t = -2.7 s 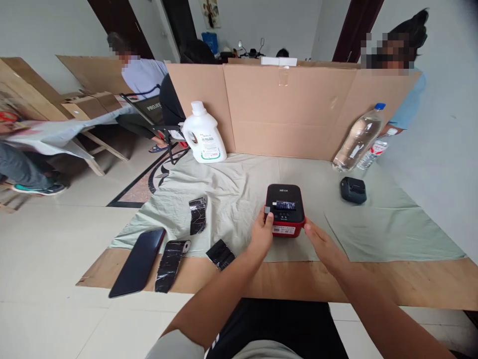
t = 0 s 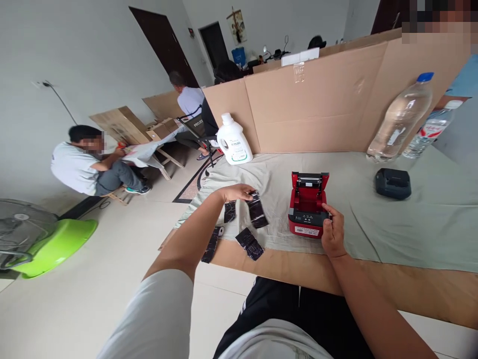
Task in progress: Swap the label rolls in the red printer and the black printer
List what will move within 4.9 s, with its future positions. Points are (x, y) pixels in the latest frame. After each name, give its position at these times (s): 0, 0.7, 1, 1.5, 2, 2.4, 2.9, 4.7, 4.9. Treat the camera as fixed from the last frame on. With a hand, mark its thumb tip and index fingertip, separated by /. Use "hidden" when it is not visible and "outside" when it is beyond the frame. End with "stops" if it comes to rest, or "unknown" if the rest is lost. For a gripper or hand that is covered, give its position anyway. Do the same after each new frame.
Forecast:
red label printer with black lid: (308, 208) (307, 208) (307, 207) (308, 204) (309, 205) (308, 206) (308, 207) (255, 174) (255, 175)
black label roll: (256, 208) (236, 211) stops
black label roll: (230, 210) (221, 205) (253, 209) (304, 210) (307, 207) (309, 204) hidden hidden hidden
left hand: (255, 202)/(259, 199) (223, 199)/(221, 192) (251, 204)/(257, 201) (306, 207)/(310, 201) (311, 201)/(315, 200) (301, 186)/(300, 172) (297, 217)/(299, 201) (248, 175)/(247, 169) (246, 176)/(241, 172)
right hand: (327, 219)/(324, 205) (326, 220)/(324, 206) (318, 219)/(323, 207) (310, 225)/(310, 217) (312, 225)/(310, 221) (313, 224)/(316, 224) (309, 225)/(316, 218) unknown

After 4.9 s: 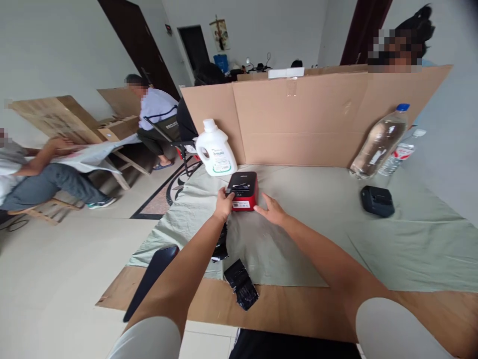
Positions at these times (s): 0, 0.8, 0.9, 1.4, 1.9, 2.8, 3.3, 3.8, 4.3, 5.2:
small black label printer: (377, 200) (358, 211) (343, 217) (305, 237) (306, 235) (306, 236) (306, 236) (306, 235) stops
white label roll with dark end: hidden hidden hidden hidden hidden hidden hidden hidden (312, 230) (234, 275)
left hand: (233, 192)/(226, 187) (300, 245)/(294, 227) (301, 245)/(294, 228) (287, 240)/(291, 225) (292, 229)/(292, 214) (291, 233)/(295, 217) (294, 233)/(296, 217) (298, 228)/(296, 231) (305, 229)/(305, 226) (229, 265)/(231, 256)
right hand: (254, 206)/(260, 193) (354, 217)/(367, 204) (340, 225)/(350, 209) (298, 251)/(310, 234) (299, 252)/(308, 234) (298, 251)/(309, 233) (298, 251)/(309, 233) (297, 253)/(314, 225) stops

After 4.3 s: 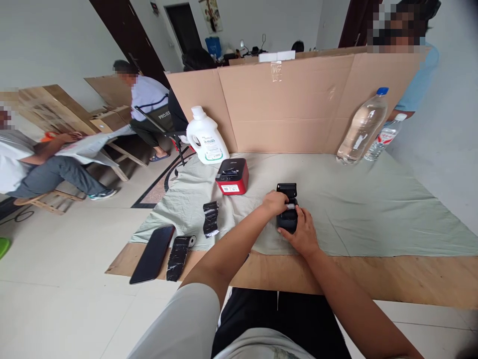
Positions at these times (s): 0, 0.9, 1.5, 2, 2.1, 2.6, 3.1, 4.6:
small black label printer: (287, 212) (286, 210) (287, 210) (289, 211) (289, 211) (289, 211) (291, 213) (355, 184)
black label roll: (218, 242) (218, 242) (237, 256) (291, 211) (291, 210) (291, 208) hidden hidden
white label roll with dark end: (289, 206) (215, 237) (200, 249) stops
left hand: (288, 209)/(288, 206) (215, 236)/(218, 230) (238, 241)/(240, 236) (294, 205)/(293, 198) (293, 205)/(293, 201) (291, 193)/(292, 197) (285, 204)/(289, 196) (287, 222)/(287, 210)
right hand: (279, 227)/(296, 206) (280, 226)/(297, 206) (281, 225)/(297, 206) (282, 225)/(300, 205) (283, 225)/(296, 206) (283, 225)/(291, 213) (284, 224)/(291, 214) (344, 190)/(357, 181)

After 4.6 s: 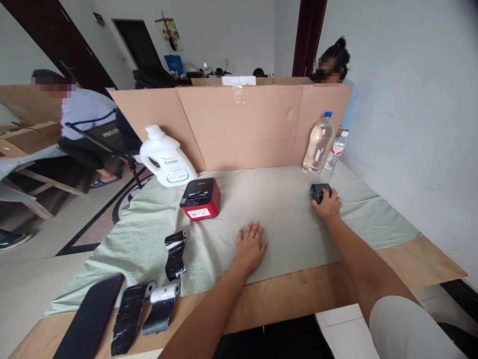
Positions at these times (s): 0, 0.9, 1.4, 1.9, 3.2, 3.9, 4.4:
red label printer with black lid: (200, 198) (200, 200) (250, 213) (266, 227) stops
black label roll: hidden hidden hidden hidden (265, 224) (215, 253) (138, 272)
left hand: (265, 241)/(263, 228) (179, 200)/(183, 199) unknown
right hand: (313, 199)/(322, 189) (209, 212)/(217, 196) (257, 231)/(263, 211) (269, 245)/(284, 219) (279, 242)/(282, 223) stops

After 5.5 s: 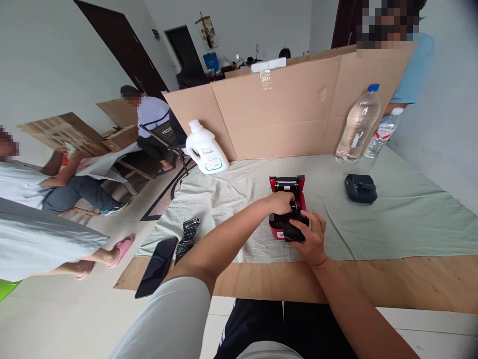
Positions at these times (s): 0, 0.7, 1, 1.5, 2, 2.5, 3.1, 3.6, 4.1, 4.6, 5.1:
red label printer with black lid: (288, 210) (288, 209) (288, 210) (289, 212) (289, 212) (289, 212) (236, 188) (220, 188) stops
small black label printer: (361, 188) (361, 188) (361, 188) (361, 188) (361, 188) (361, 188) (361, 188) (361, 188) (355, 186) (336, 206) (286, 222)
left hand: (289, 210)/(293, 203) (292, 210)/(293, 206) (277, 185)/(282, 181) (271, 215)/(276, 199) (278, 229)/(276, 209) (278, 230)/(270, 208) (225, 190)/(224, 183) (206, 192)/(200, 188) (286, 223)/(285, 210) (286, 260)/(293, 243) (276, 249)/(281, 236)
right hand: (291, 230)/(292, 220) (293, 229)/(292, 223) (293, 229)/(293, 224) (292, 229)/(293, 224) (286, 229)/(299, 212) (288, 230)/(306, 210) (232, 199)/(242, 182) (235, 207)/(241, 188) (343, 188)/(359, 175) (330, 213)/(343, 195) (277, 232)/(290, 213)

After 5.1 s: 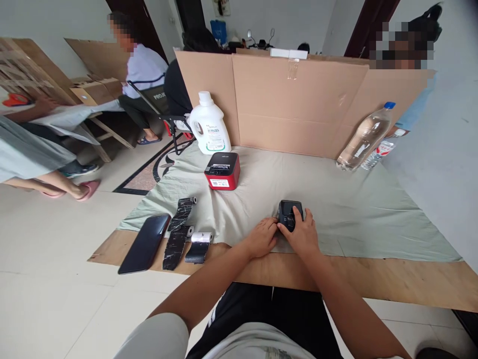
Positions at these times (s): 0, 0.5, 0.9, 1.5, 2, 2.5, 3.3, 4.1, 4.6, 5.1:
black label roll: hidden hidden hidden hidden hidden (292, 213) hidden (291, 208) (291, 208) (211, 231)
left hand: (277, 239)/(283, 228) (279, 212)/(279, 201) (280, 213)/(285, 199) (278, 214)/(283, 198) stops
right hand: (280, 223)/(294, 207) (286, 234)/(291, 215) (286, 233)/(291, 216) (280, 235)/(292, 216) (289, 211)/(294, 195) (294, 196)/(298, 187) (307, 209)/(306, 204) (284, 234)/(296, 201) stops

